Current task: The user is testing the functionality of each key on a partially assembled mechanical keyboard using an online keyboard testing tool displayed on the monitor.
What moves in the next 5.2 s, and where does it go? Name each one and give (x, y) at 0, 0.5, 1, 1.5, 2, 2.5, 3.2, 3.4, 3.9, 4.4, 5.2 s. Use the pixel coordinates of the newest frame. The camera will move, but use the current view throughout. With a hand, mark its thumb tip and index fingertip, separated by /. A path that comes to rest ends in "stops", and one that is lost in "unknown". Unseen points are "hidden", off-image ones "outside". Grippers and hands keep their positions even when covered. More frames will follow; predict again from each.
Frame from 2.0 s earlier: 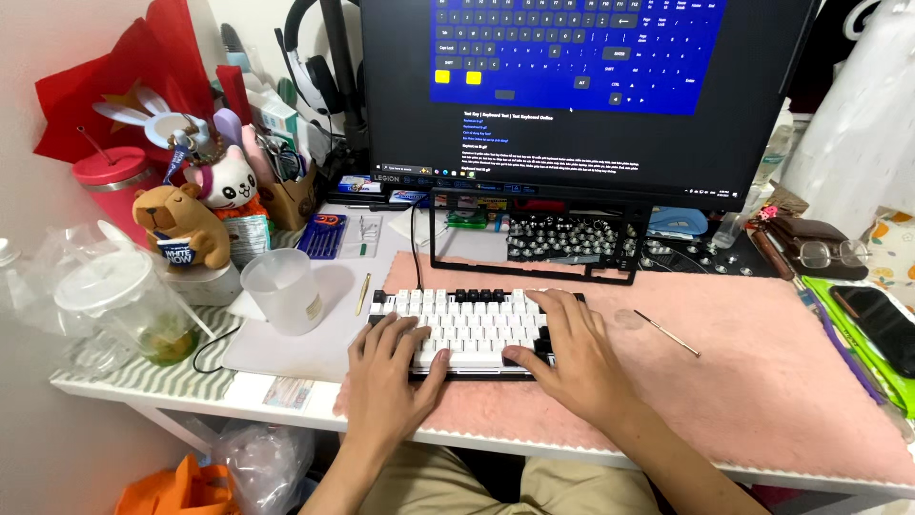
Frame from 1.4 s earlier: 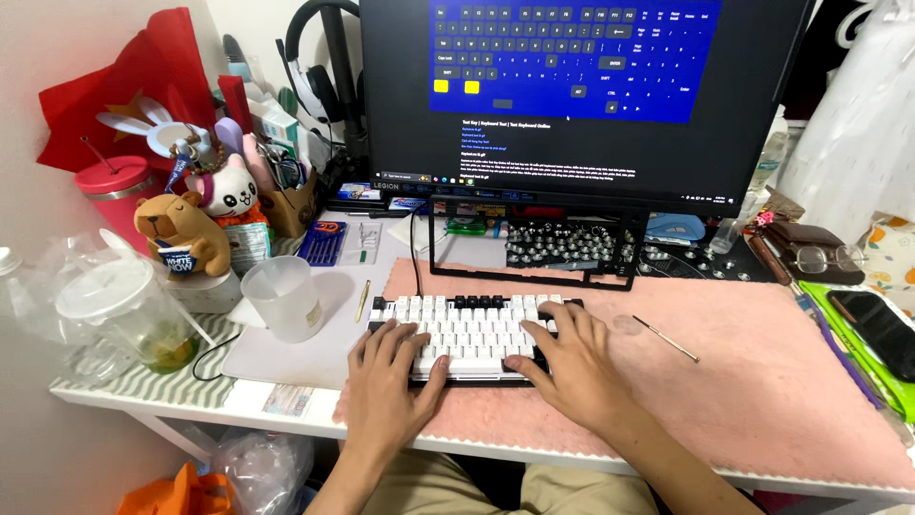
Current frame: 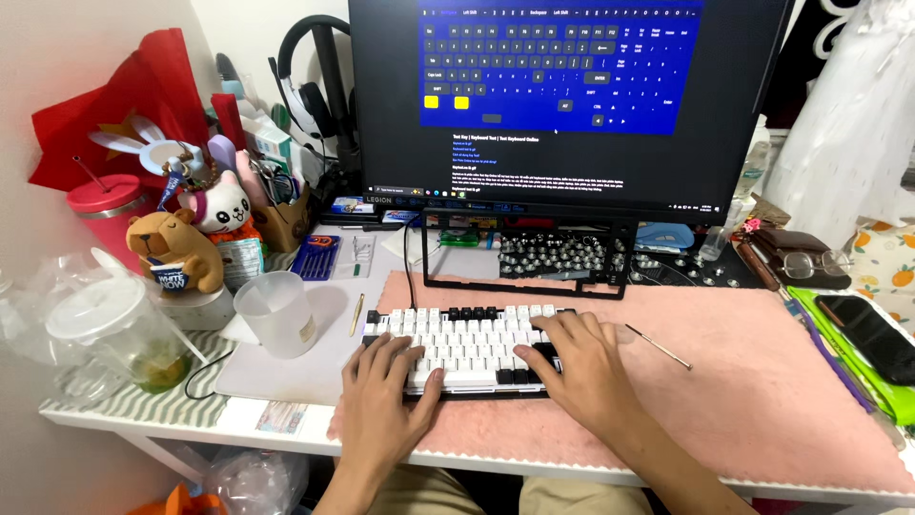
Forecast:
left hand: (439, 374)/(423, 353) (439, 375)/(423, 352) (440, 374)/(424, 352) (440, 375)/(423, 352) (439, 374)/(423, 353) (438, 374)/(422, 353) (439, 375)/(423, 354) (439, 374)/(422, 353) (440, 375)/(423, 354) (426, 369)/(401, 342) (436, 372)/(408, 345)
right hand: (521, 352)/(533, 328) (512, 368)/(519, 344) (512, 369)/(520, 349) (517, 362)/(523, 344) (516, 365)/(521, 343) (517, 359)/(522, 338) (519, 363)/(524, 340) (522, 355)/(527, 335) (528, 350)/(535, 333) stops

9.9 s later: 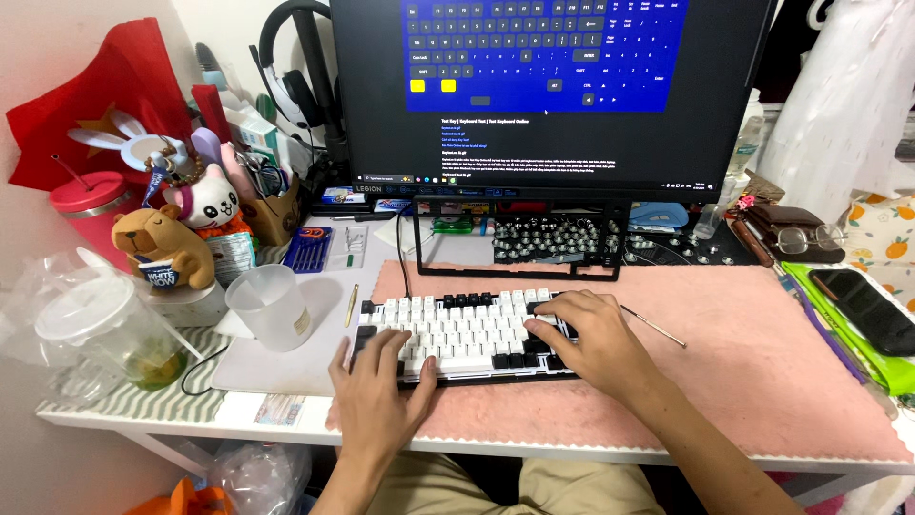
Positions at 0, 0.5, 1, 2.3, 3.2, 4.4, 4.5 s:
left hand: (431, 359)/(410, 339) (430, 358)/(406, 336) (431, 357)/(405, 335) (433, 358)/(411, 335) (439, 362)/(395, 309) stops
right hand: (531, 329)/(533, 316) (531, 327)/(533, 317) (530, 329)/(532, 317) (530, 330)/(532, 321) (565, 336)/(575, 301) (589, 321)/(594, 299) (590, 321)/(594, 301)

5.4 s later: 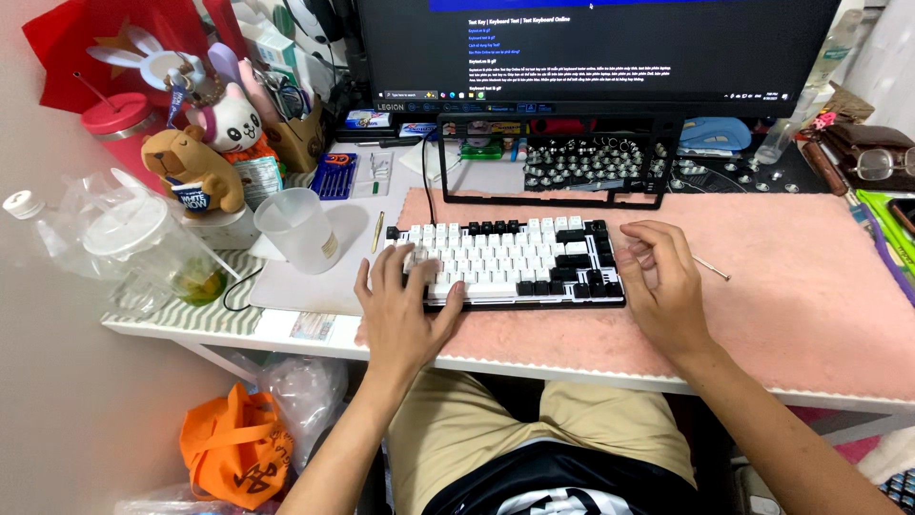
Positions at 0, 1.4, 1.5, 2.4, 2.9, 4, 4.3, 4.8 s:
left hand: (461, 286)/(434, 265) (464, 289)/(429, 238) (466, 291)/(430, 245) (466, 292)/(430, 248) (466, 292)/(440, 269) (464, 290)/(436, 269) (463, 289)/(423, 251) (463, 289)/(432, 257)

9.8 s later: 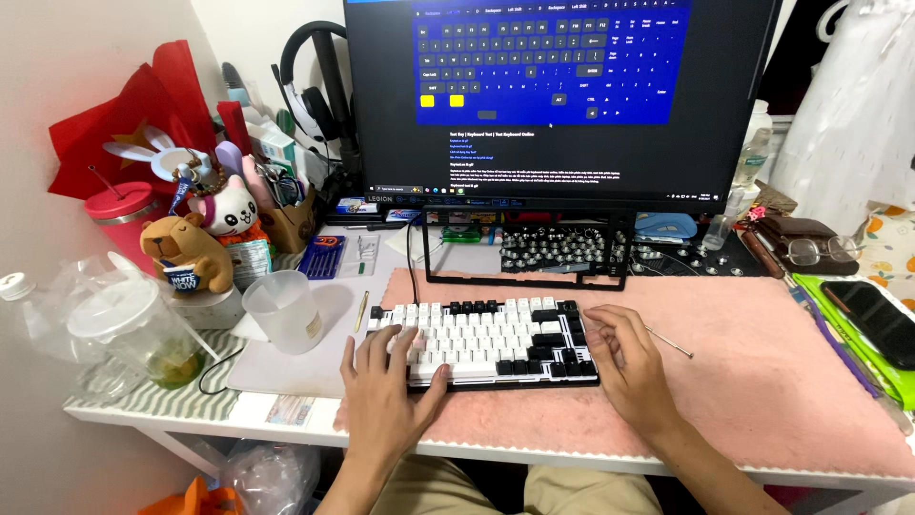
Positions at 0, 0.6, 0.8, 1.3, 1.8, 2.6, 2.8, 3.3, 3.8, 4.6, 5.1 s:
left hand: (444, 367)/(417, 334) (458, 378)/(430, 333) (462, 382)/(429, 329) (463, 383)/(426, 328) (460, 381)/(429, 335) (459, 382)/(430, 341) (457, 380)/(433, 340) (459, 381)/(433, 344) (462, 382)/(433, 350) (460, 378)/(430, 332) (463, 381)/(432, 334)

